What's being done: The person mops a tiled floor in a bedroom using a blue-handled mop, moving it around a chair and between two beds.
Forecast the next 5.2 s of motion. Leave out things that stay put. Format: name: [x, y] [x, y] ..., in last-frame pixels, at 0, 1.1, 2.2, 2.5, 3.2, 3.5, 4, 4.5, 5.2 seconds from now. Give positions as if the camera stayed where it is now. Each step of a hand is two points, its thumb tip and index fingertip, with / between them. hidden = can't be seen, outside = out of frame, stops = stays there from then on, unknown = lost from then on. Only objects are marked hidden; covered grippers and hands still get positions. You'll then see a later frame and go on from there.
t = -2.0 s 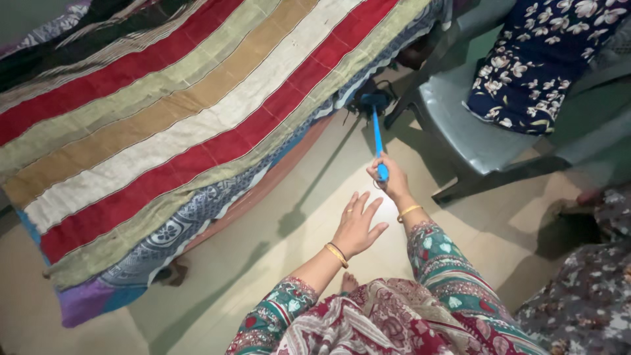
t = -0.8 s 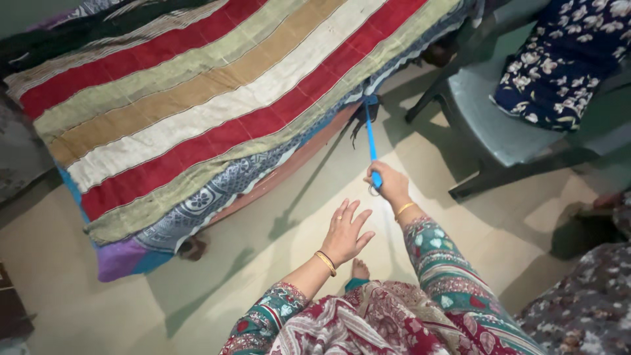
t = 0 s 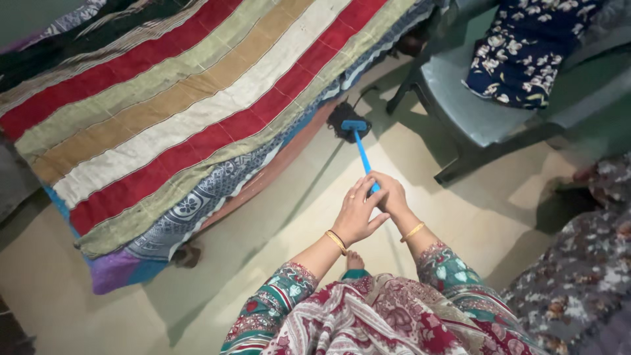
blue-handled string mop: [363, 155] [371, 138] [345, 130] [336, 138] [336, 100] [329, 110] [338, 78] [332, 96] [348, 75]
left hand: [387, 216]/[385, 190] [394, 176]/[398, 157] [351, 187]/[352, 161] [357, 203]/[361, 177] [329, 152]/[331, 134] [334, 151]/[337, 134] [328, 134]/[330, 118] [339, 135]/[341, 122] [334, 140]/[336, 126]
right hand: [366, 188]/[367, 182] [392, 167]/[381, 165] [367, 184]/[366, 175] [361, 210]/[361, 197] [335, 151]/[342, 142] [340, 194]/[345, 177] [339, 120]/[343, 112] [346, 170]/[347, 164] [353, 119]/[354, 111]

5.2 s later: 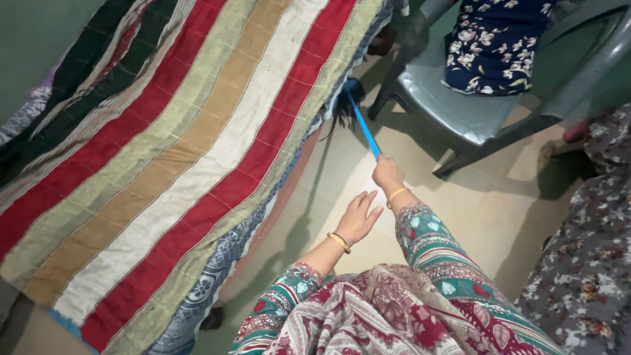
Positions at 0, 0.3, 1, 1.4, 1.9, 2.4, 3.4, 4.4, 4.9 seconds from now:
blue-handled string mop: [363, 124] [356, 144] [337, 133] [341, 127] [349, 186] [374, 170] [373, 175] [375, 188] [394, 217]
left hand: [379, 210]/[373, 192] [379, 206]/[374, 188] [344, 194]/[342, 177] [337, 194]/[334, 177] [377, 218]/[373, 198] [406, 245]/[397, 224] [407, 267]/[398, 245] [418, 267]/[410, 247] [437, 265]/[429, 243]
right hand: [381, 168]/[379, 158] [382, 201]/[381, 188] [338, 180]/[342, 167] [351, 178]/[354, 168] [386, 272]/[385, 254] [399, 220]/[398, 205] [394, 227]/[394, 213] [399, 238]/[400, 227] [449, 290]/[440, 277]

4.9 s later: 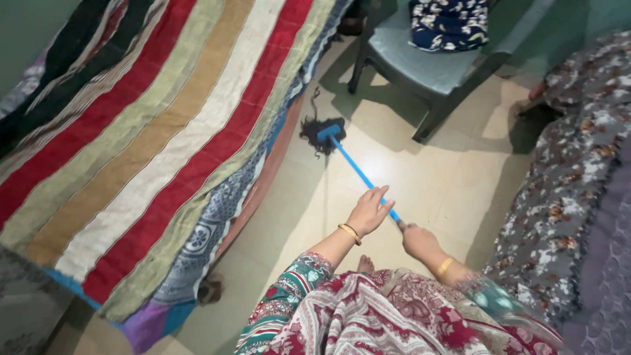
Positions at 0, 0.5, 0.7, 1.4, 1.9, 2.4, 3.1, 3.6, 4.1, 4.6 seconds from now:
blue-handled string mop: [355, 167] [348, 146] [342, 130] [389, 179] [369, 129] [403, 173] [389, 121] [370, 177] [354, 141] [339, 180]
left hand: [391, 203]/[385, 187] [381, 205]/[376, 188] [374, 206]/[367, 190] [393, 205]/[389, 190] [395, 187]/[391, 174] [410, 186]/[405, 173] [394, 185]/[389, 175] [392, 195]/[387, 183] [356, 202]/[351, 190] [357, 202]/[353, 190]
right hand: [408, 234]/[401, 224] [381, 201]/[377, 189] [363, 171]/[362, 161] [453, 246]/[441, 230] [397, 174]/[393, 165] [464, 242]/[457, 227] [413, 166]/[410, 162] [418, 268]/[413, 247] [372, 186]/[369, 177] [381, 257]/[377, 238]

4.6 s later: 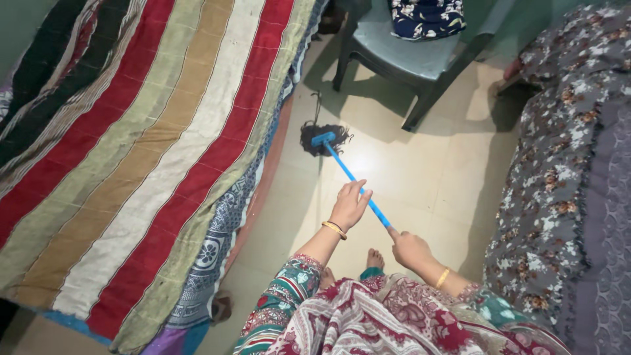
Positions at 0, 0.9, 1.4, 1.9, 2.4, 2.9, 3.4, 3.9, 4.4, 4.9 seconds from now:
blue-handled string mop: [348, 173] [331, 159] [340, 178] [322, 151] [338, 190] [325, 138] [319, 112] [314, 91] [326, 144] [292, 184]
left hand: [369, 194]/[363, 182] [367, 197]/[360, 182] [381, 211]/[375, 197] [353, 218]/[346, 202] [369, 221]/[363, 207] [347, 210]/[340, 197] [339, 179]/[332, 169] [327, 173]/[320, 165] [343, 175]/[336, 164] [330, 215]/[328, 196]
right hand: [397, 245]/[391, 226] [381, 220]/[374, 206] [393, 248]/[390, 230] [353, 200]/[349, 188] [395, 276]/[388, 253] [350, 181]/[347, 170] [351, 154]/[345, 142] [340, 119]/[336, 112] [368, 199]/[362, 184] [307, 250]/[306, 236]

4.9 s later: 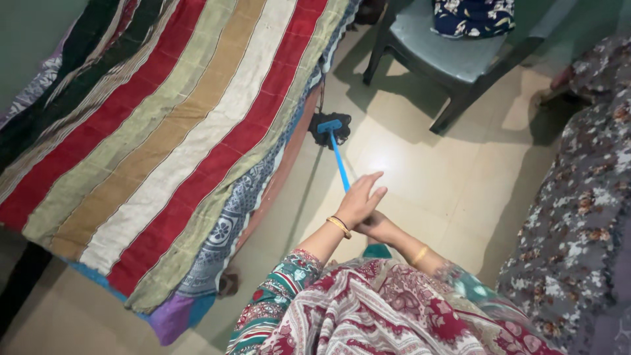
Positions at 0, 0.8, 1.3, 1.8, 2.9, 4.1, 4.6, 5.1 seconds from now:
blue-handled string mop: [339, 161] [370, 159] [436, 172] [407, 155] [450, 174] [350, 156] [423, 175] [550, 199]
left hand: [384, 190]/[381, 173] [410, 220]/[405, 211] [445, 244]/[452, 221] [399, 195]/[401, 185] [442, 226]/[446, 220] [368, 206]/[363, 198] [454, 231]/[448, 220] [546, 267]/[548, 253]
right hand: [351, 227]/[349, 214] [377, 194]/[381, 191] [417, 206]/[424, 207] [381, 174]/[387, 178] [423, 199]/[428, 200] [340, 186]/[343, 183] [423, 204]/[423, 204] [520, 228]/[525, 229]

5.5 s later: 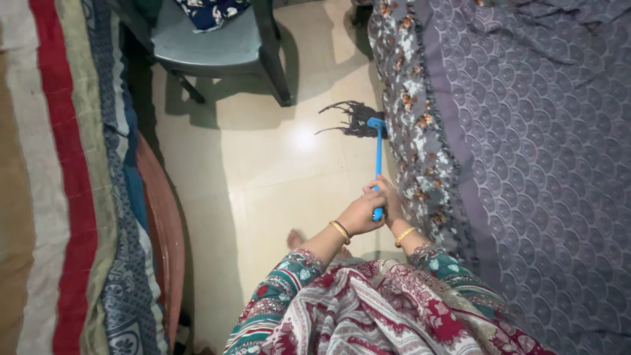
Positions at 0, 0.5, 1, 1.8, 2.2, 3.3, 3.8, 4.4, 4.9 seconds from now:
blue-handled string mop: [379, 156] [320, 125] [311, 89] [373, 70] [327, 50] [340, 47] [358, 108] [368, 113] [368, 55]
left hand: [384, 220]/[385, 209] [327, 183]/[325, 173] [324, 153]/[323, 136] [365, 132]/[371, 120] [346, 113]/[340, 96] [345, 115]/[344, 92] [346, 173]/[353, 149] [356, 170]/[356, 150] [362, 108]/[359, 85]
right hand: [365, 190]/[372, 188] [311, 161]/[315, 160] [307, 133]/[311, 131] [353, 111]/[358, 110] [325, 99]/[327, 95] [341, 95]/[338, 92] [348, 150]/[346, 144] [351, 157]/[349, 147] [357, 100]/[351, 93]

